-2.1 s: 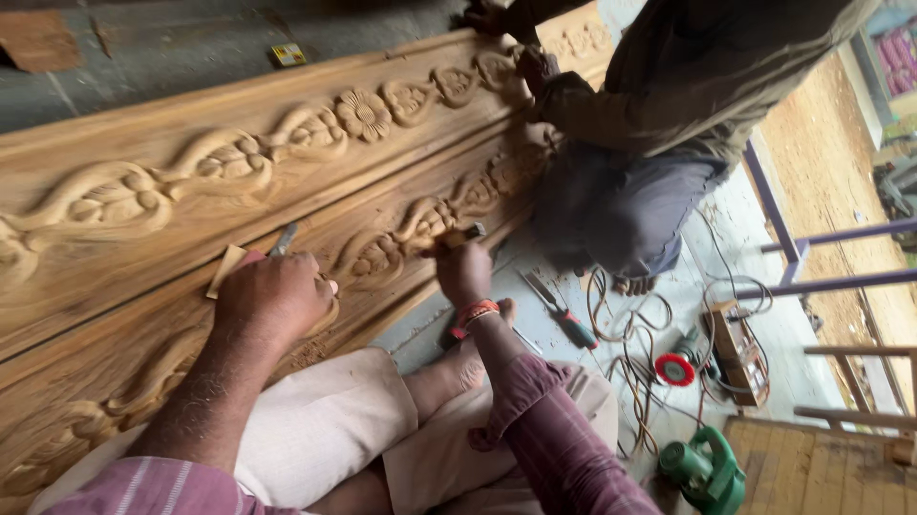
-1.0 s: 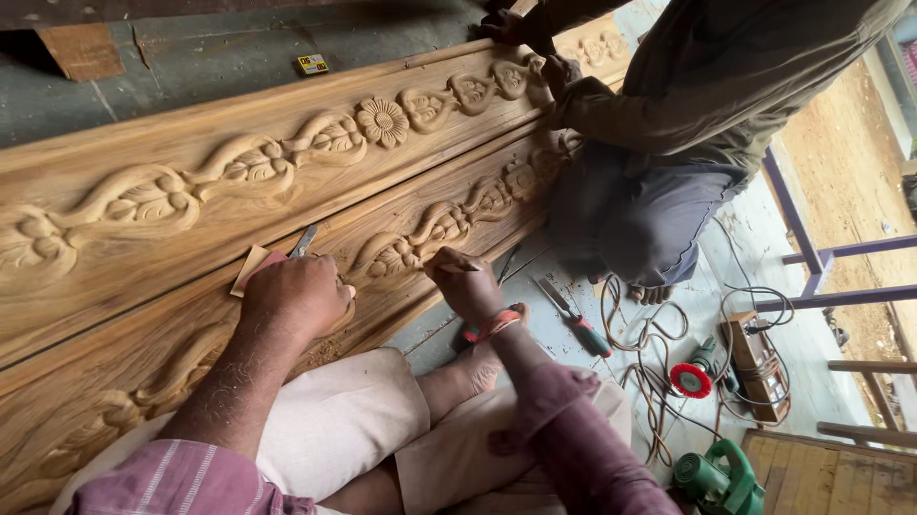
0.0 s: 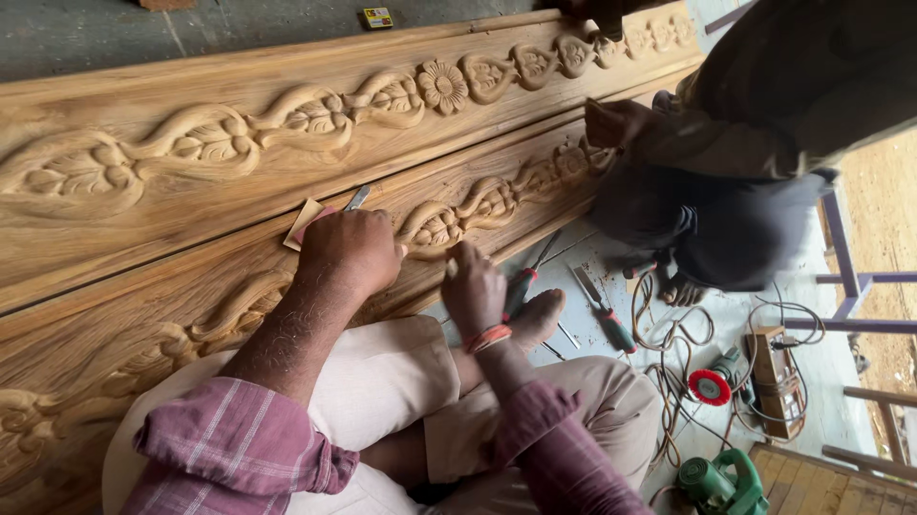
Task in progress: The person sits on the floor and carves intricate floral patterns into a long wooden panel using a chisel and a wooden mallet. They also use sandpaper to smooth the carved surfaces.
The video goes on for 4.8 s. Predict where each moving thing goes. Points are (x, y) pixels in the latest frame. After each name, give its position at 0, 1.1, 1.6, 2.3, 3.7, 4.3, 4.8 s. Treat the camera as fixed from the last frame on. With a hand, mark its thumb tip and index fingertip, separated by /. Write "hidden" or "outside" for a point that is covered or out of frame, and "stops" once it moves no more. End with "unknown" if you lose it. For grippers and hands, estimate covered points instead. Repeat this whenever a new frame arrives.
flat metal scraper blade with tape-wrapped middle: (464, 255) (408, 272) (416, 281) (411, 327) (452, 249) (536, 237) hidden
left hand: (403, 250)/(377, 245) (343, 217)/(340, 215) (345, 224)/(340, 226) (344, 221)/(338, 226) (347, 227)/(345, 223) (346, 230)/(354, 217) (348, 229)/(351, 214)
right hand: (453, 257)/(456, 253) (394, 270)/(396, 267) (408, 289)/(408, 281) (362, 328)/(362, 325) (423, 267)/(419, 261) (501, 234)/(509, 233) (426, 281)/(425, 276)

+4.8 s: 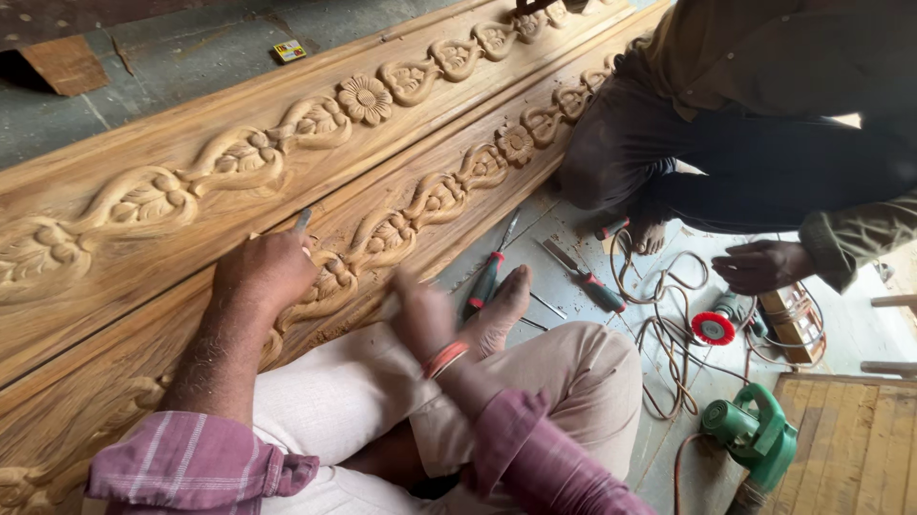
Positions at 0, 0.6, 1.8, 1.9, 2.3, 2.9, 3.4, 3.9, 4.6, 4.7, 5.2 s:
flat metal scraper blade with tape-wrapped middle: hidden hidden hidden (369, 280) (488, 207) (543, 245) (575, 282) (589, 318) (591, 262) (608, 266) (615, 270)
left hand: (298, 265)/(303, 249) (294, 263)/(299, 255) (300, 260)/(306, 246) (299, 263)/(306, 251) (287, 268)/(298, 248) (296, 251)/(299, 243) (469, 379)/(470, 357) (488, 401)/(478, 357) (387, 317)/(369, 310) (289, 273)/(260, 265) (260, 247)/(238, 256)
right hand: (395, 295)/(392, 290) (410, 295)/(401, 277) (381, 288)/(382, 285) (362, 293)/(361, 289) (479, 210)/(479, 205) (517, 234)/(510, 238) (556, 286)/(553, 273) (567, 330)/(560, 325) (578, 271)/(562, 261) (601, 268)/(582, 258) (607, 272)/(587, 263)

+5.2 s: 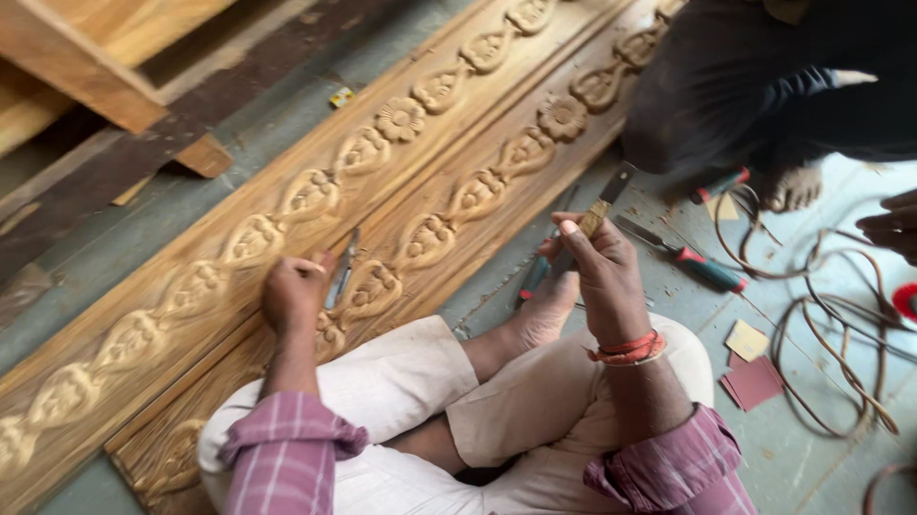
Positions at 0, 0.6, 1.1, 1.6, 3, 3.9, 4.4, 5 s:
flat metal scraper blade with tape-wrapped middle: (590, 220) (607, 189) (599, 185) (614, 187) (492, 276) stops
small red sandpaper piece with tan backing: (324, 263) (433, 279) (461, 252) (488, 227) (453, 276) (461, 285) (467, 283) (466, 277)
left hand: (322, 261)/(309, 270) (422, 297)/(432, 274) (508, 248)/(498, 204) (481, 238)/(489, 211) (442, 284)/(452, 274) (466, 289)/(466, 287) (465, 284)/(458, 262) (449, 279)/(453, 268)
right hand: (568, 224)/(557, 219) (581, 210)/(565, 206) (579, 207)/(561, 203) (592, 209)/(575, 204) (518, 292)/(530, 264) (471, 282)/(467, 251) (473, 273)/(470, 266) (462, 294)/(461, 266)

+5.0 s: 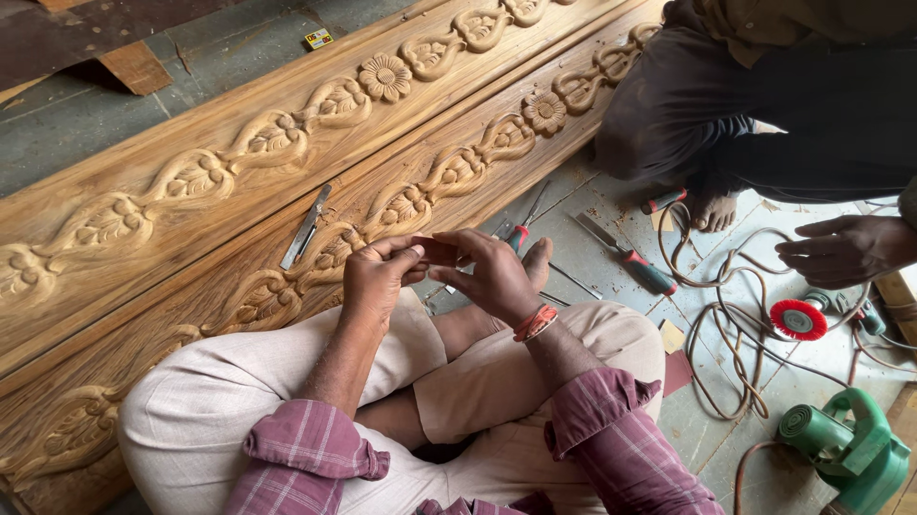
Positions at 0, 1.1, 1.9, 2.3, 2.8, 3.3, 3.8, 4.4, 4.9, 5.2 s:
small red sandpaper piece with tan backing: (434, 252) (474, 213) (463, 205) (459, 208) (495, 204) (506, 197) (517, 190) (484, 218) (477, 215) (473, 214)
left hand: (418, 250)/(422, 240) (354, 180)/(330, 151) (349, 172)/(346, 156) (356, 176)/(355, 163) (353, 181)/(357, 168) (353, 188)/(359, 178) (354, 194)/(359, 183) (363, 196)/(365, 188) (369, 197)/(371, 190) (370, 198)/(372, 191)
right hand: (437, 269)/(439, 240) (481, 208)/(479, 204) (465, 207)/(457, 205) (471, 215)/(454, 213) (492, 203)/(478, 211) (487, 221)/(471, 222) (520, 188)/(509, 193) (513, 201)/(502, 191) (516, 198)/(504, 184) (509, 199)/(497, 191)

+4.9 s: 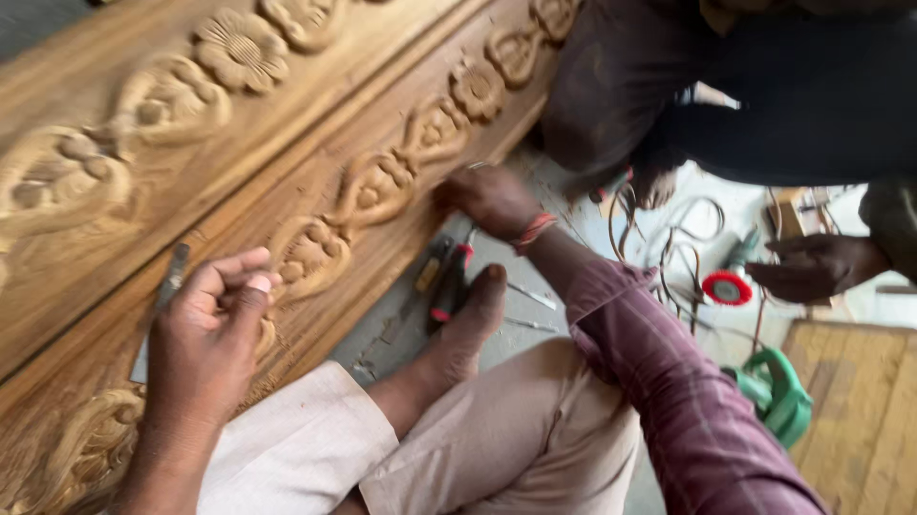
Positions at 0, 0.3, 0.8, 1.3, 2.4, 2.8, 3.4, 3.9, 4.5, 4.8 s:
small red sandpaper piece with tan backing: (408, 234) (403, 234) (468, 174) (429, 202) (440, 175) (445, 165) (415, 224) (423, 206) (403, 241) (392, 260)
left hand: (266, 279)/(266, 260) (269, 280)/(268, 261) (278, 283)/(276, 265) (285, 288)/(285, 270) (295, 295)/(294, 279) (300, 294)/(297, 277) (300, 294)/(298, 275) (294, 297)/(292, 276) (285, 287)/(284, 270) (230, 269)/(227, 248)
right hand: (456, 210)/(438, 193) (446, 211)/(430, 201) (459, 197)/(445, 181) (456, 195)/(441, 183) (448, 195)/(437, 182) (447, 189)/(433, 181) (433, 229)/(422, 218) (418, 226)/(404, 211) (422, 253)/(400, 244) (399, 279)/(378, 277)

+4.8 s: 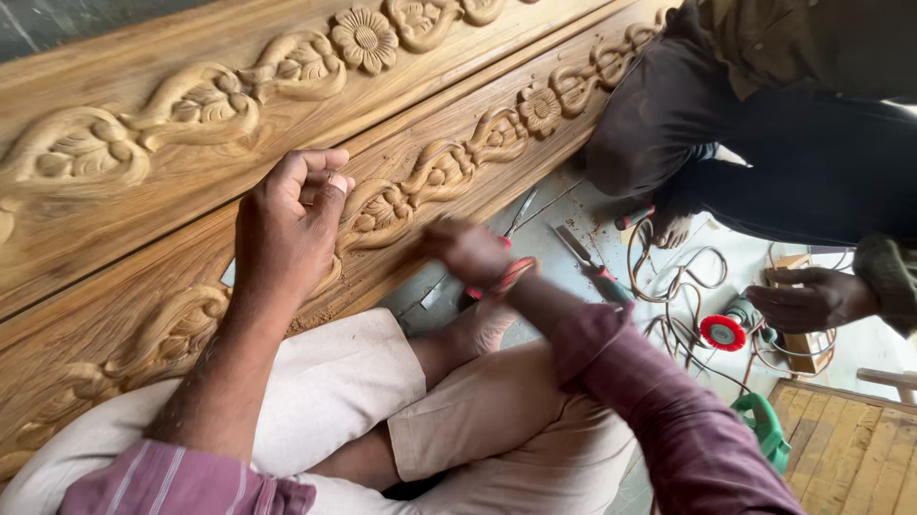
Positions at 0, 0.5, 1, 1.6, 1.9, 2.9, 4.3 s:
small red sandpaper piece with tan backing: (441, 231) (420, 255) (432, 244) (445, 226) (443, 228) (438, 233) (375, 263)
left hand: (341, 182)/(339, 167) (326, 189)/(321, 171) (287, 271)/(281, 249) (270, 218)/(271, 197) (254, 206)/(255, 185) (264, 214)/(268, 196) (254, 220)/(256, 203)
right hand: (443, 250)/(425, 244) (444, 258)/(420, 255) (462, 251)/(420, 248) (463, 229)/(441, 224) (355, 326)/(343, 314) (449, 248)/(430, 239) (393, 260)/(384, 251)

